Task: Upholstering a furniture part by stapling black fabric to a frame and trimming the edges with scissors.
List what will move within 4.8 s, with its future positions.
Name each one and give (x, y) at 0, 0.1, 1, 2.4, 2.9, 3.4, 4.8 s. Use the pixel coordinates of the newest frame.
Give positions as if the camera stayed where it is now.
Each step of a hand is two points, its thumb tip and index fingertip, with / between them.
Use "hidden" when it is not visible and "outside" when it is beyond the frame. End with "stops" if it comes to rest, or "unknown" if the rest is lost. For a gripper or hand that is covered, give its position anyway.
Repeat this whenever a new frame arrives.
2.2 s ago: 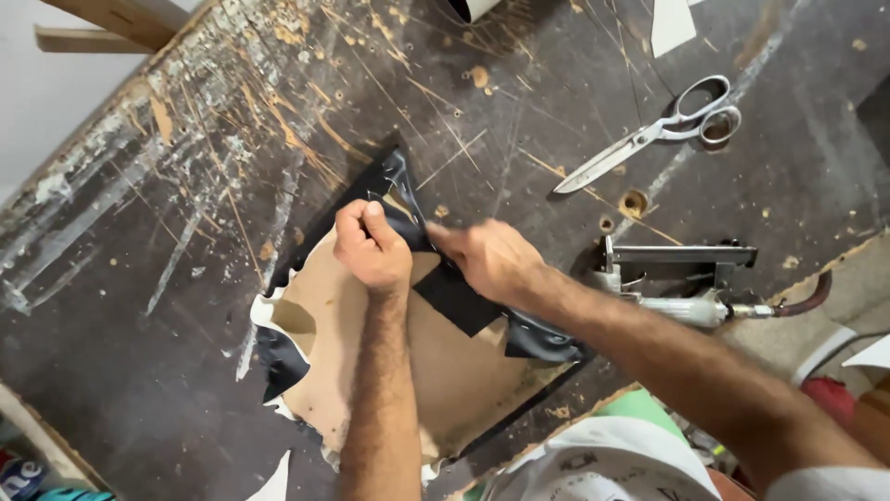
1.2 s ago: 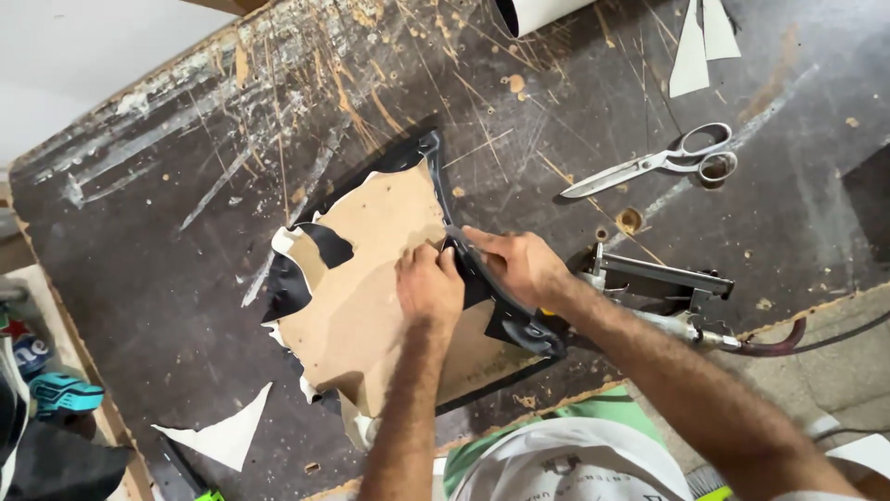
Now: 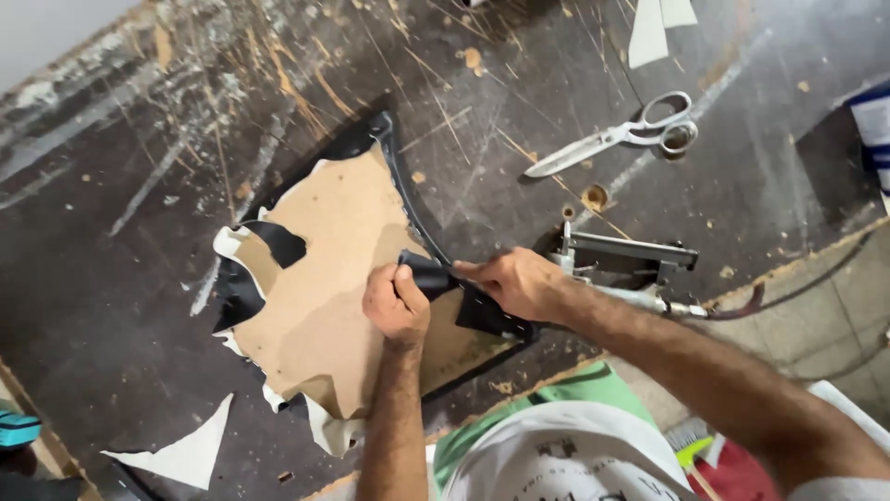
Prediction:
large silver scissors: (619, 134) (619, 134) (619, 134) (619, 134) (619, 134) (619, 134) (496, 352)
yellow utility knife: (470, 276) (477, 286) (487, 324) (521, 358) (556, 380) (602, 314) (725, 192)
rectangular black vinyl scrap: (427, 274) (427, 276) (332, 325) stops
small black vinyl corner scrap: (480, 313) (480, 313) (483, 344) (481, 359) (432, 339) hidden hidden
left hand: (399, 267)/(402, 267) (399, 269)/(400, 269) (463, 329)/(458, 342) (456, 337)/(464, 352) (402, 324)/(402, 345) (257, 470)/(236, 451) (389, 473)/(383, 438)
right hand: (481, 286)/(459, 276) (492, 297)/(469, 289) (497, 334)/(471, 318) (524, 378)/(497, 360) (547, 389)/(520, 365) (577, 312)/(567, 265) (543, 361)/(523, 324)

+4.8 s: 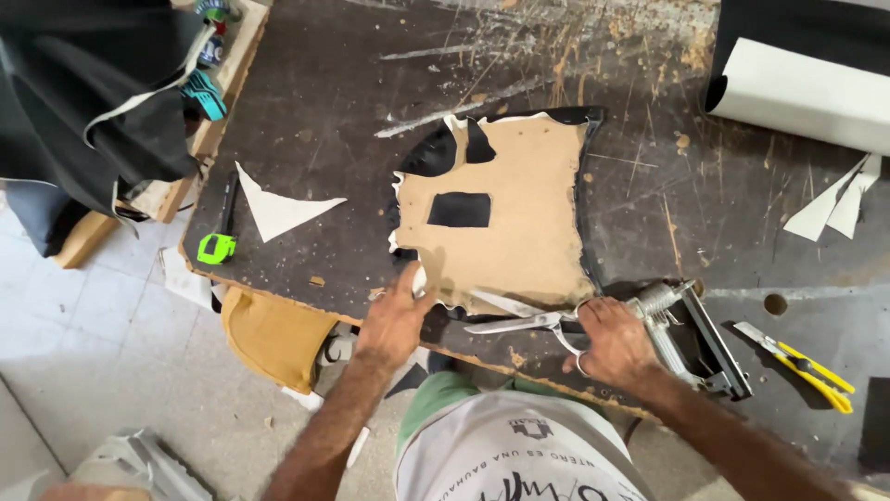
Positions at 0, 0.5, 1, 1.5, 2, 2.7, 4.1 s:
padded wooden seat panel: (498, 216) (492, 215) (492, 215) (497, 212) (502, 229) (500, 240) (500, 260)
large silver scissors: (545, 320) (494, 322) (494, 330) (476, 329) (487, 343) (455, 332) (407, 331)
long black vinyl edge strip: (420, 278) (432, 270) (434, 273) (443, 278) (472, 311) (515, 359) (484, 369)
left hand: (416, 319)/(435, 293) (428, 296)/(422, 303) (439, 299)/(430, 303) (440, 310)/(441, 310) (469, 346)/(466, 336) (501, 368)/(503, 363) (422, 344)/(431, 331)
right hand: (566, 361)/(580, 318) (520, 346)/(524, 333) (506, 361)/(528, 337) (501, 359)/(510, 349) (501, 371)/(516, 358) (502, 358)/(511, 370) (425, 370)/(453, 370)

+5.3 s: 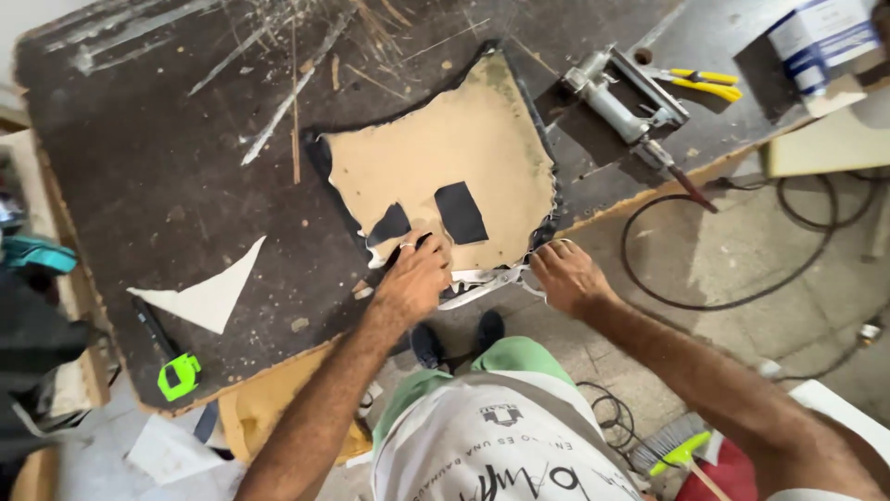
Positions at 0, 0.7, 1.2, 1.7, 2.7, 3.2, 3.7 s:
padded wooden seat panel: (438, 174) (443, 167) (443, 178) (433, 181) (420, 182) (403, 196) (385, 197)
large silver scissors: (503, 277) (502, 281) (497, 282) (505, 295) (451, 285) (445, 294) (422, 286)
long black vinyl edge strip: (424, 250) (414, 237) (427, 249) (434, 259) (479, 306) (485, 357) (482, 386)
left hand: (453, 282)/(449, 287) (453, 278)/(450, 281) (471, 269)/(472, 279) (481, 287)/(484, 290) (529, 365)/(527, 368) (532, 429)/(534, 438) (542, 492)/(547, 493)
right hand: (544, 276)/(536, 262) (528, 306)/(530, 273) (523, 315)/(523, 280) (519, 309)/(523, 296) (484, 318)/(492, 308) (473, 320)/(473, 322) (413, 318)/(433, 293)

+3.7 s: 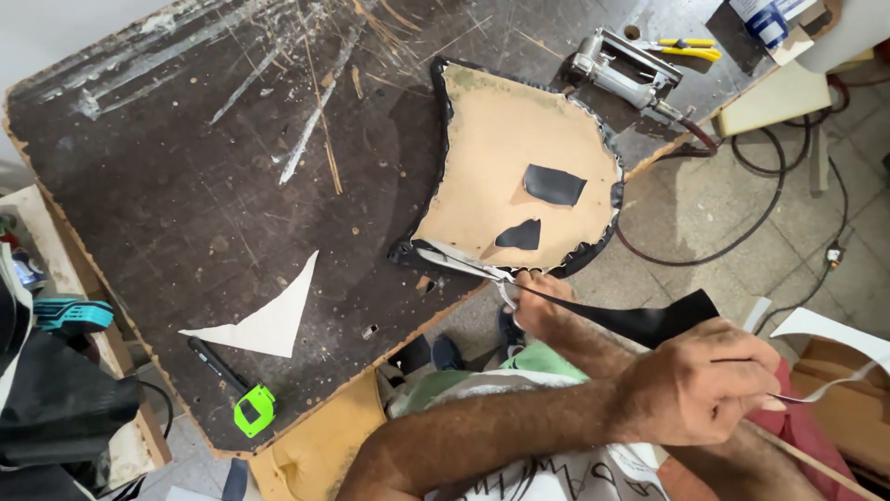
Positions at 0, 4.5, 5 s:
large silver scissors: (494, 274) outside outside
black vinyl sheet with white backing: hidden (490, 169) (560, 249)
right hand: (491, 307)/(506, 279) (502, 138)/(504, 98) (578, 290)/(580, 289)

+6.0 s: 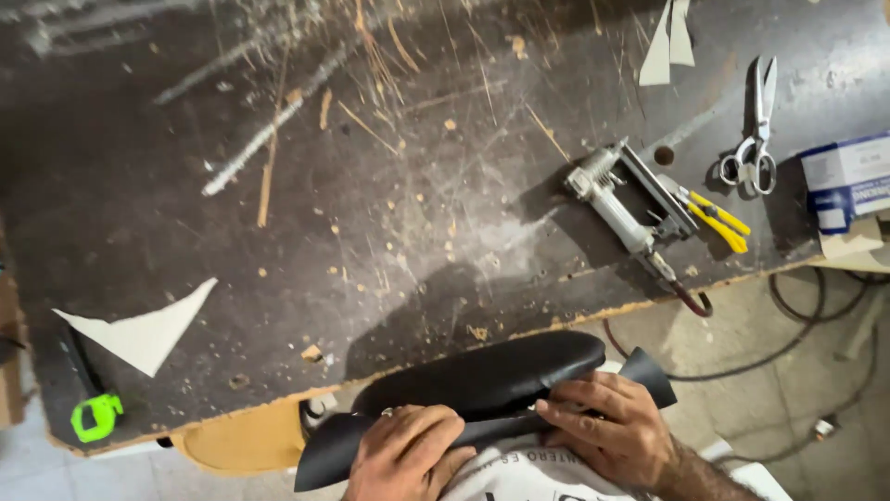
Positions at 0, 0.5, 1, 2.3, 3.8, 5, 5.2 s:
padded wooden seat panel: (480, 373) (480, 373) (483, 382) (496, 347) (486, 356) (469, 359) (468, 360)
pneumatic staple gun: (626, 199) (626, 199) (626, 199) (626, 199) (602, 418) (572, 419) (563, 416)
black vinyl sheet with white backing: (487, 429) (490, 448) (494, 433) (486, 381) (464, 378) (439, 379) (438, 377)
left hand: (474, 443)/(459, 418) (488, 464)/(470, 458) (478, 421)/(443, 459) (467, 399)/(497, 368) (463, 390)/(504, 380) (457, 394)/(487, 354) (456, 398)/(488, 349)
right hand: (548, 434)/(540, 404) (540, 450)/(542, 426) (536, 409)/(551, 415) (526, 359)/(549, 359) (599, 465)/(620, 474) (568, 466)/(582, 466) (565, 469)/(586, 478)

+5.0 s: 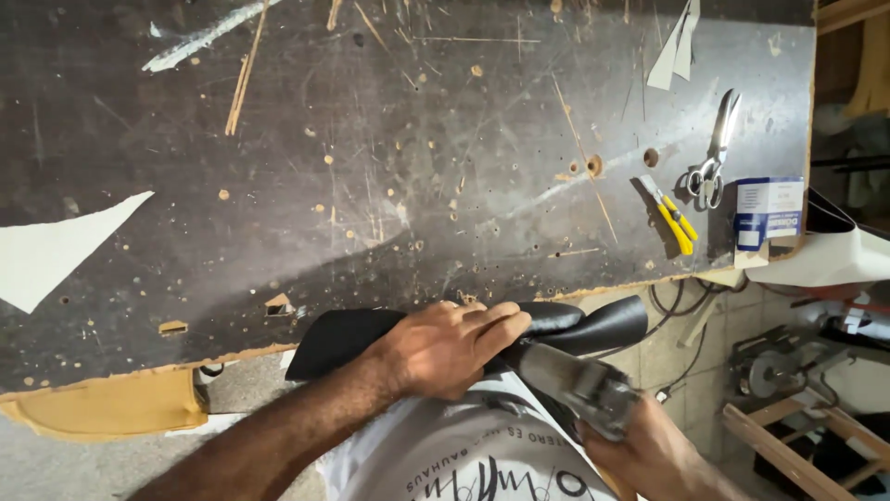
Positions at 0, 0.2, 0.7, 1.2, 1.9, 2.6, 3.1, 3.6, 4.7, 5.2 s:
padded wooden seat panel: (501, 323) (499, 324) (494, 324) (514, 330) (466, 277) (363, 247) (367, 255) (396, 250) (378, 237) (370, 241)
large silver scissors: (715, 156) (715, 156) (715, 156) (715, 156) (715, 156) (715, 156) (715, 156) (715, 156) (715, 156) (697, 174)
pneumatic staple gun: (584, 387) (573, 384) (556, 385) (640, 229) (591, 200) stops
black vinyl sheet with white backing: (466, 341) (464, 339) (462, 340) (489, 352) (484, 323) (377, 251) (381, 258) (401, 259) (379, 254) (378, 266)
left hand: (484, 358)/(523, 320) (482, 362)/(525, 314) (488, 361)/(526, 310) (492, 383)/(509, 361) (447, 294)/(463, 275) (238, 157)/(232, 126) (257, 160)/(248, 121) (274, 241)/(182, 214) (420, 340)/(344, 345) (425, 360)/(408, 361)
right hand: (582, 431)/(596, 430) (578, 433)/(598, 441) (567, 430)/(597, 435) (648, 275)/(647, 230) (568, 372)/(563, 354) (447, 349)/(436, 330) (437, 332)/(440, 326) (553, 274)/(584, 257) (675, 214)/(692, 210) (690, 164)/(687, 179)

